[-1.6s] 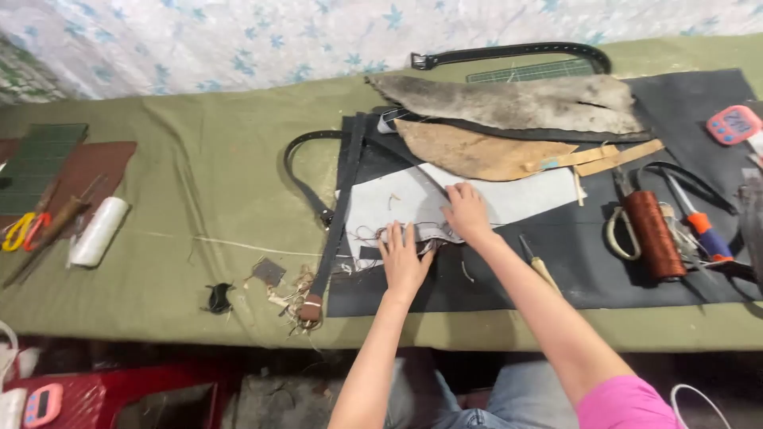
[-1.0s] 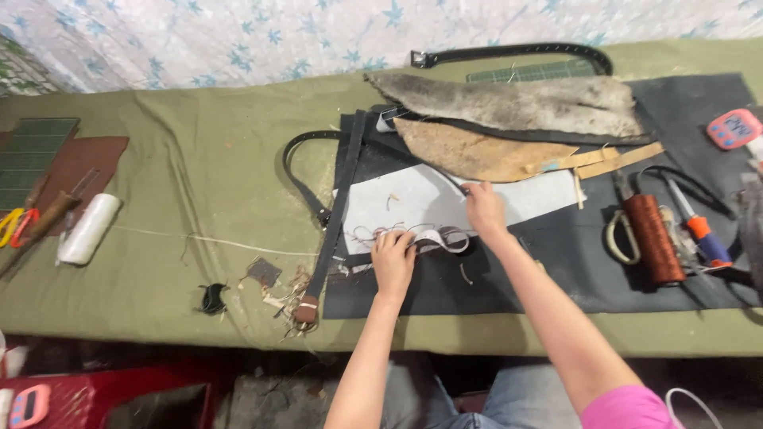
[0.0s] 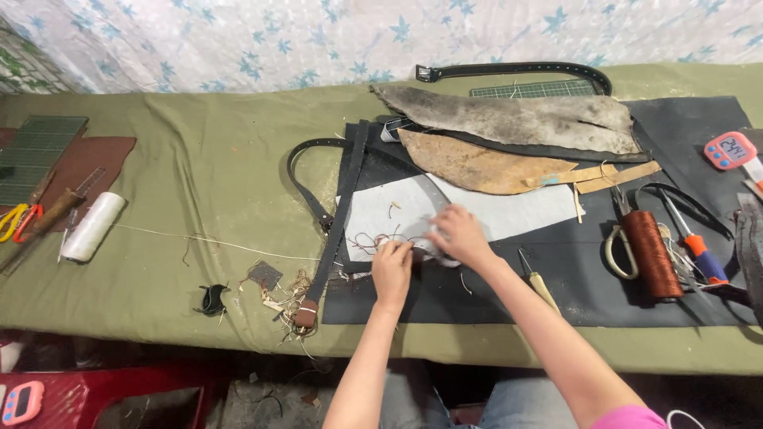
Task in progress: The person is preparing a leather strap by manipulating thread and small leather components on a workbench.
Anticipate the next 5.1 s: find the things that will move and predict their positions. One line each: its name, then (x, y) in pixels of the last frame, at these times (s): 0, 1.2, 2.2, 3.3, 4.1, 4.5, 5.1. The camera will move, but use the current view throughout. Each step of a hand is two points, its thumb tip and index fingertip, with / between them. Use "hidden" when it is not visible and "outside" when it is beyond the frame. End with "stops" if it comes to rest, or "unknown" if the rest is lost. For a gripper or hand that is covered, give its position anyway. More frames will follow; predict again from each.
black leather strap with pale underside: (424, 251) (434, 244) (438, 246) (439, 250) (440, 252) (438, 251) (449, 252)
left hand: (410, 251)/(413, 245) (392, 251)/(387, 240) (393, 253)/(390, 243) (393, 254)/(391, 245) (395, 254)/(391, 246) (395, 254)/(392, 245) (418, 265)/(417, 252)
right hand: (427, 234)/(429, 223) (470, 197)/(470, 184) (456, 207)/(466, 184) (464, 207)/(458, 192) (451, 212)/(446, 191) (446, 216)/(444, 196) (468, 215)/(468, 200)

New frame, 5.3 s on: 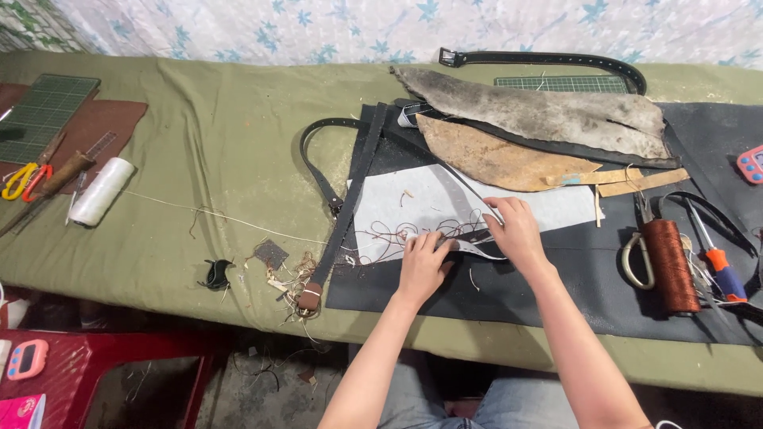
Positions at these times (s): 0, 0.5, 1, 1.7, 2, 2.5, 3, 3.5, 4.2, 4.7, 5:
black leather strap with pale underside: (467, 248) (448, 239) (437, 226) (459, 219) (460, 225) (465, 220) (472, 182) (475, 199) (506, 203) (516, 219) (517, 221)
wooden-handled awl: (549, 284) (549, 284) (549, 284) (549, 284) (549, 284) (511, 234) (550, 169) (546, 184) (579, 198) (614, 194) (609, 196)
tangle of brown thread: (417, 230) (417, 230) (417, 230) (417, 230) (417, 230) (417, 230) (417, 230) (417, 230) (399, 239) (300, 253) (297, 254)
left hand: (451, 263)/(452, 243) (433, 236)/(434, 235) (385, 234)/(389, 234) (383, 226)/(385, 231) (373, 237)/(371, 243) (396, 219)/(399, 221) (392, 182)/(371, 162) (486, 272)/(487, 273) (382, 260)/(383, 255) (281, 250)/(284, 234) (425, 241)/(417, 216)
right hand: (485, 217)/(484, 202) (453, 246)/(454, 227) (476, 219)/(475, 215) (531, 188)/(543, 163) (541, 272)/(554, 247) (494, 245)/(501, 220) (534, 187)/(541, 183) (525, 181)/(532, 183) (572, 187)/(577, 185) (606, 210)/(607, 195) (599, 212)/(599, 199)

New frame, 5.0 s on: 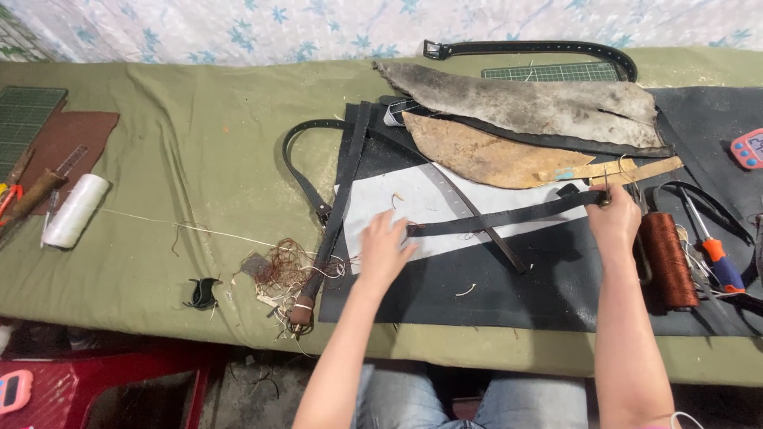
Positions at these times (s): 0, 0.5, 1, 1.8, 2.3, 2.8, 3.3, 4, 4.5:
black leather strap with pale underside: (510, 217) (532, 214) (542, 201) (458, 261) (455, 255) (457, 248) (461, 240) (448, 237) (440, 236)
wooden-handled awl: (606, 198) (635, 186) (609, 166) (514, 247) (479, 243) (495, 239) (480, 242) (483, 240) (477, 257)
left hand: (417, 245)/(407, 220) (391, 249)/(387, 250) (491, 244)/(460, 180) (412, 253)/(415, 243) (434, 253)/(429, 228) (444, 249)/(440, 232) (449, 238)/(440, 215) (447, 240)/(444, 234) (435, 231)/(435, 228)
right hand: (594, 206)/(593, 192) (628, 198)/(618, 182) (591, 180)/(582, 158) (501, 247)/(496, 231) (455, 245)/(454, 241) (474, 237)/(471, 233) (452, 248)/(454, 229) (458, 236)/(459, 233) (476, 238)/(466, 236)

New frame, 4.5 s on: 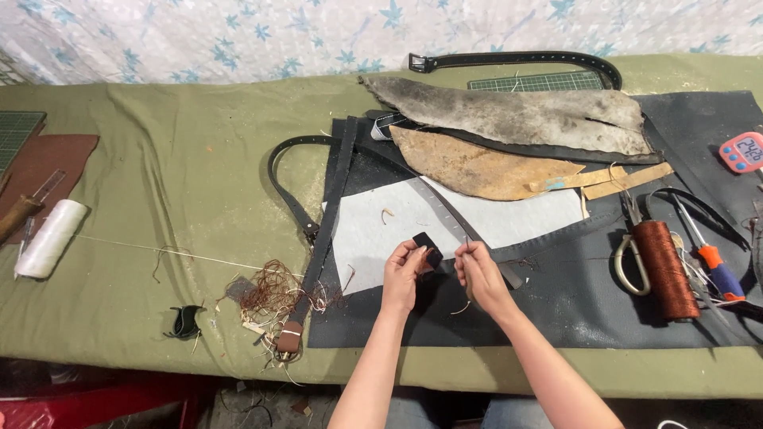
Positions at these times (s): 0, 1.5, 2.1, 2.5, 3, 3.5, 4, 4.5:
black leather strap with pale underside: (430, 254) (431, 255) (429, 255) (432, 257) (437, 257) (433, 259) stops
wooden-handled awl: (469, 276) (469, 299) (467, 300) (464, 268) stops
left hand: (425, 249)/(424, 246) (428, 251)/(424, 248) (432, 252)/(430, 249) (432, 253)/(430, 252) (438, 256)/(441, 262) (440, 260)/(436, 251) (448, 268)/(450, 261) (438, 263)/(438, 261)
right hand: (468, 255)/(457, 253) (450, 269)/(436, 251) (447, 271)/(434, 252) (440, 268)/(448, 261) (436, 262)/(441, 258) (448, 257)/(447, 255) (458, 256)/(455, 263) (444, 266)/(450, 239)

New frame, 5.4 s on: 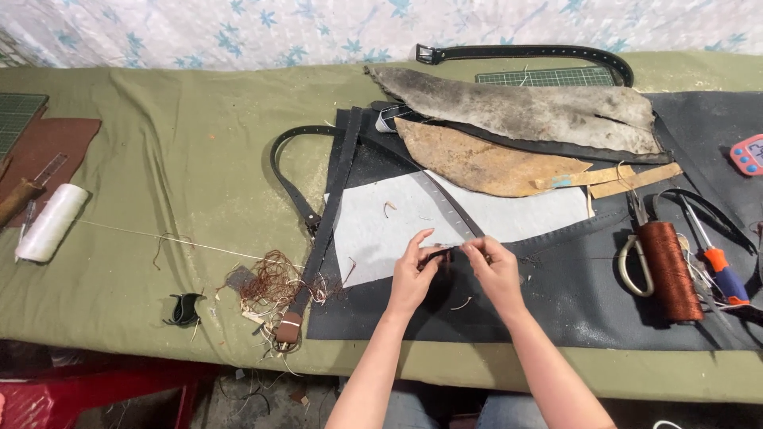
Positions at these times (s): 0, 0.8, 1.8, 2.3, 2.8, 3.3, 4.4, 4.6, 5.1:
wooden-handled awl: (483, 256) (476, 287) (473, 295) (471, 292) (474, 297) (474, 297) (471, 298) stops
left hand: (437, 259)/(432, 230) (434, 248)/(434, 240) (433, 248)/(432, 242) (432, 250)/(428, 243) (435, 250)/(431, 242) (435, 250)/(431, 243) (435, 252)/(431, 247) (438, 253)/(433, 248) (439, 260)/(438, 254)
right hand: (468, 248)/(465, 248) (463, 253)/(452, 238) (455, 268)/(442, 245) (452, 271)/(439, 246) (453, 269)/(441, 247) stops

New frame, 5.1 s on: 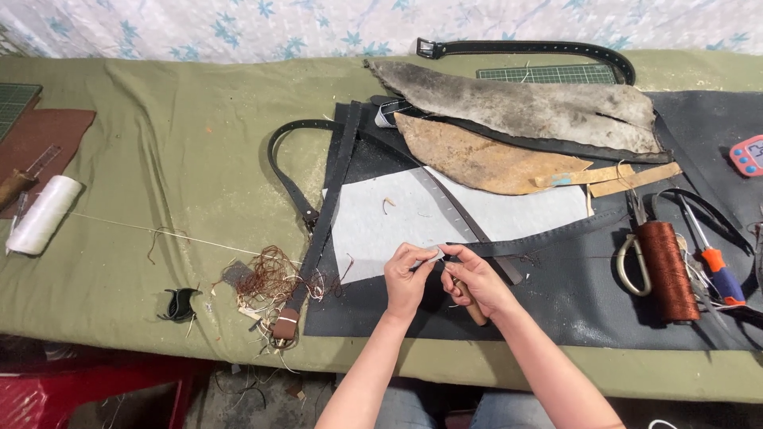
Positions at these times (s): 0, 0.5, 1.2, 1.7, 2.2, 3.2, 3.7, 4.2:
black leather strap with pale underside: (434, 257) (423, 250) (429, 252) (430, 254) (435, 256) (443, 258) (446, 261) (449, 251)
wooden-handled awl: (467, 300) (469, 300) (457, 271) (453, 271) (459, 272) (461, 272) (463, 274) (469, 262)
left hand: (437, 258)/(436, 252) (417, 240)/(417, 237) (431, 246)/(429, 246) (433, 250)/(432, 252) (438, 254)/(436, 256) (444, 257)/(439, 263) (447, 256)/(441, 265) (458, 268)/(436, 239)
right hand: (447, 266)/(441, 250) (446, 271)/(435, 248) (450, 264)/(440, 253) (448, 267)/(438, 257) (439, 271)/(440, 264) (447, 265)/(448, 273) (445, 265)/(450, 273) (450, 256)/(455, 259)

